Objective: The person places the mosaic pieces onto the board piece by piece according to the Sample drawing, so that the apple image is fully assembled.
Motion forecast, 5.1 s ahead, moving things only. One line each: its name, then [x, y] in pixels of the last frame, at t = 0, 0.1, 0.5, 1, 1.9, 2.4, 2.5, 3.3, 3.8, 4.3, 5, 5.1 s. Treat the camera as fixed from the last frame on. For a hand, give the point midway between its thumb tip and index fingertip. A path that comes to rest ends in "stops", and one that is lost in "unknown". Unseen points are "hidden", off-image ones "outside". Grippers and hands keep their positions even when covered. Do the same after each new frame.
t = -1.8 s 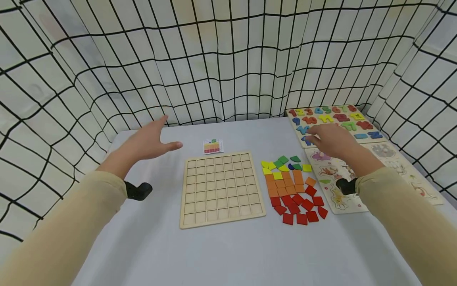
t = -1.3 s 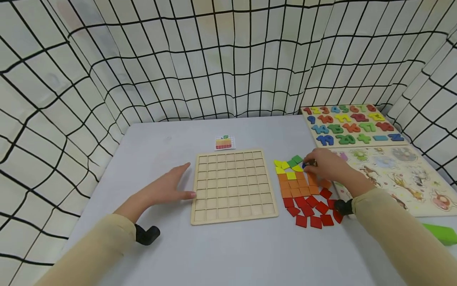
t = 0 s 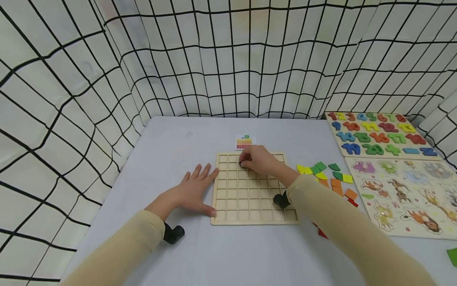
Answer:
green rounded mosaic piece: [334, 167] [334, 167] [334, 167] [334, 167] [334, 167] [334, 165] [333, 157] [252, 157] stops

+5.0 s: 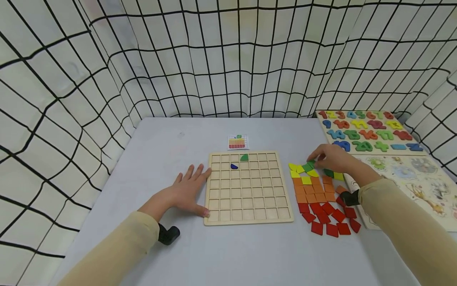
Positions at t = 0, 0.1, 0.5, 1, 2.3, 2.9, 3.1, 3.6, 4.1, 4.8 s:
green square mosaic piece: [312, 164] [312, 163] [288, 155] [253, 157] stops
green rounded mosaic piece: [328, 172] [328, 172] [328, 172] [328, 172] [328, 172] [328, 172] [321, 162] [277, 159] [256, 163] [253, 164]
right hand: [301, 164] [303, 164] [280, 155] [244, 154] [308, 165] [313, 170] [304, 163] [267, 158] [247, 160] [246, 164]

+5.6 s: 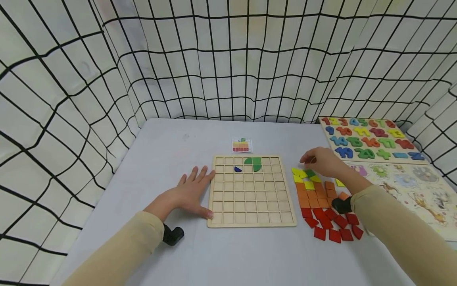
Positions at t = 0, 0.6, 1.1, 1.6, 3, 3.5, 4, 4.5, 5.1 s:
green square mosaic piece: [310, 173] [310, 171] [286, 163] [249, 167] stops
yellow mosaic piece: [315, 179] [315, 179] [315, 179] [315, 179] [315, 179] [315, 179] [314, 178] [315, 176] [251, 174]
right hand: [291, 165] [299, 173] [278, 163] [241, 164] [273, 160] [301, 174] [302, 179] [301, 177] [243, 170]

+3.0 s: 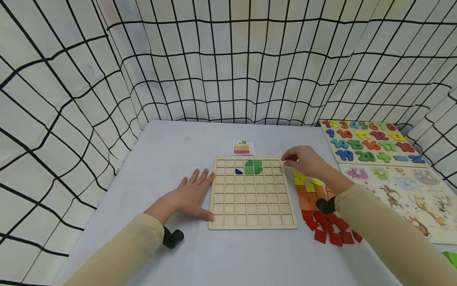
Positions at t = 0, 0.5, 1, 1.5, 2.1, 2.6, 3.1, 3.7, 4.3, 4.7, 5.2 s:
yellow mosaic piece: [316, 182] [316, 182] [315, 180] [315, 178] [252, 176] [224, 178] [219, 180] stops
right hand: [274, 163] [302, 176] [303, 181] [302, 179] [244, 172] [216, 175] [211, 178] [214, 179] [274, 165] [294, 179] [297, 187]

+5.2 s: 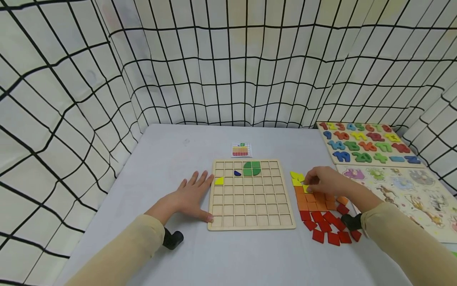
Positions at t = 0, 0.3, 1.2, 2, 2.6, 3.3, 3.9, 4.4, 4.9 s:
yellow square mosaic piece: [307, 189] [307, 188] [235, 179] [229, 181] stops
yellow square mosaic piece: [301, 177] [301, 177] [301, 177] [301, 177] [301, 177] [301, 177] [302, 173] [261, 178] [239, 180]
right hand: [295, 188] [296, 187] [226, 176] [219, 179] [225, 175] [290, 176] [290, 174] [253, 176] [230, 178]

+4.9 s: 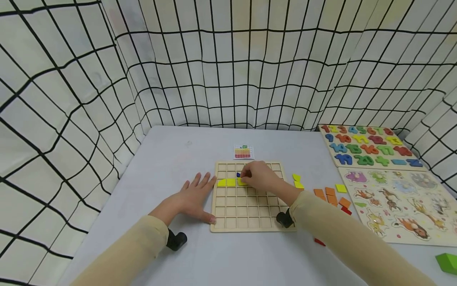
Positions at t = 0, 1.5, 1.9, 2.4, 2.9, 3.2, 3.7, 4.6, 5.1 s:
yellow square mosaic piece: [296, 177] [296, 177] [296, 177] [296, 176] [297, 177] [297, 176] [292, 168] [251, 179] [250, 182]
right hand: [233, 180] [238, 178] [276, 166] [288, 177] [299, 174] [288, 176] [278, 170] [242, 177] [239, 180]

